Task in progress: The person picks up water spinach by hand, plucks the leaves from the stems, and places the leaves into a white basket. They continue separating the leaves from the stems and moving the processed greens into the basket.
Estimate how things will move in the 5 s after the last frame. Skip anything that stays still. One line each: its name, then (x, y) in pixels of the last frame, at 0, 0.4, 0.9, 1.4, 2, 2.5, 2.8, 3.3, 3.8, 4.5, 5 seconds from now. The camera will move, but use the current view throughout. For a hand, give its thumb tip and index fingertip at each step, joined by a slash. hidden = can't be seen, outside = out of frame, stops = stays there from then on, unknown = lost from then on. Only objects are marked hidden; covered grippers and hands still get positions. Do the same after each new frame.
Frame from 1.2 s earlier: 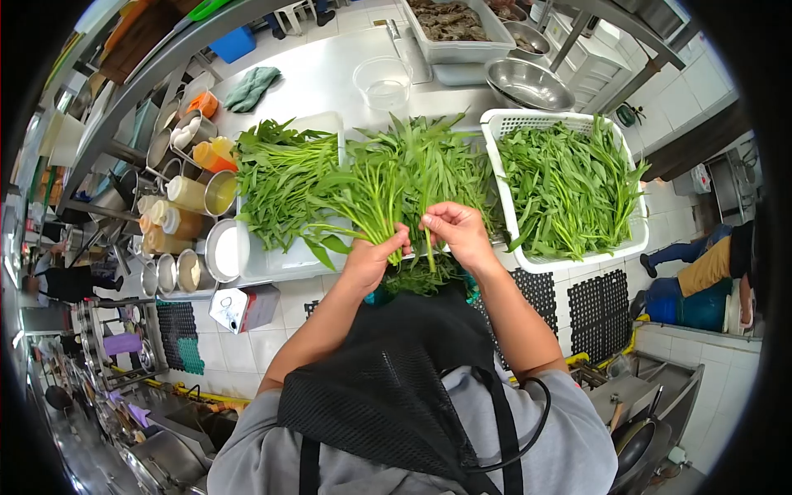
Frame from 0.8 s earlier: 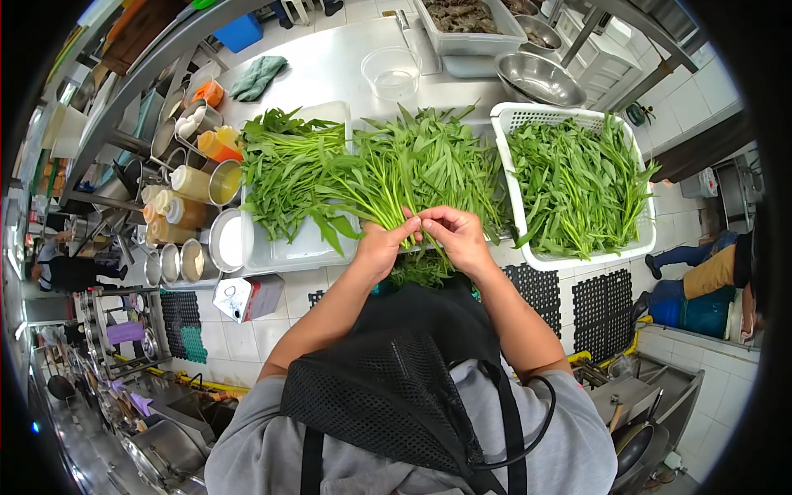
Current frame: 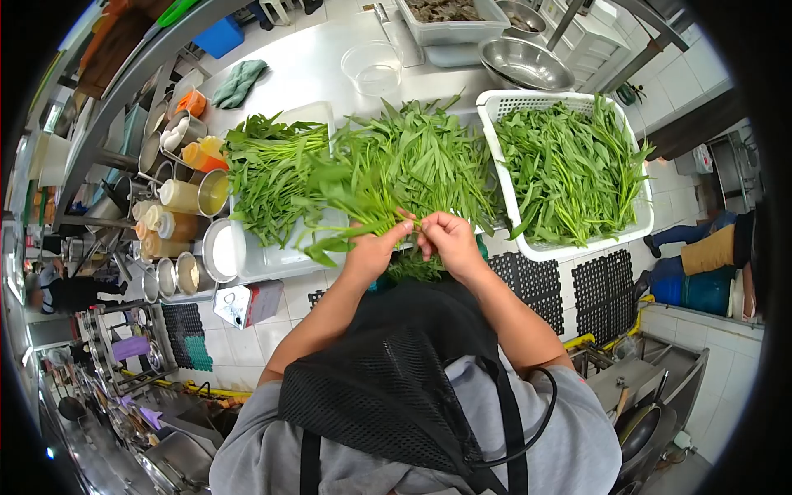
bunch of water spinach: (356, 204) (382, 225) (346, 238) (283, 242) (294, 219) (324, 205) (353, 191) (341, 189) (365, 168) (343, 175) (369, 171)
leafy water spinach stalk: hidden hidden hidden (386, 173) (387, 175) (410, 160) (441, 153) (398, 181) (402, 151) hidden hidden
left hand: (408, 221)/(407, 212) (423, 253)/(422, 242) (370, 249)/(371, 245) (302, 247)/(312, 238) (322, 231)/(328, 241) (359, 212)/(366, 220) (385, 194)/(395, 201) (382, 187)/(389, 185) (416, 183)/(413, 179) (394, 180)/(390, 177) (402, 181)/(399, 178)
right hand: (423, 223)/(419, 226) (439, 232)/(434, 239) (434, 242)/(435, 240) (378, 207)/(390, 200) (418, 161)/(416, 169) (433, 171)/(433, 167) (455, 180)/(450, 174) (430, 203)/(422, 195) (434, 196)/(429, 184) (423, 199)/(421, 195) (422, 195)/(420, 194)

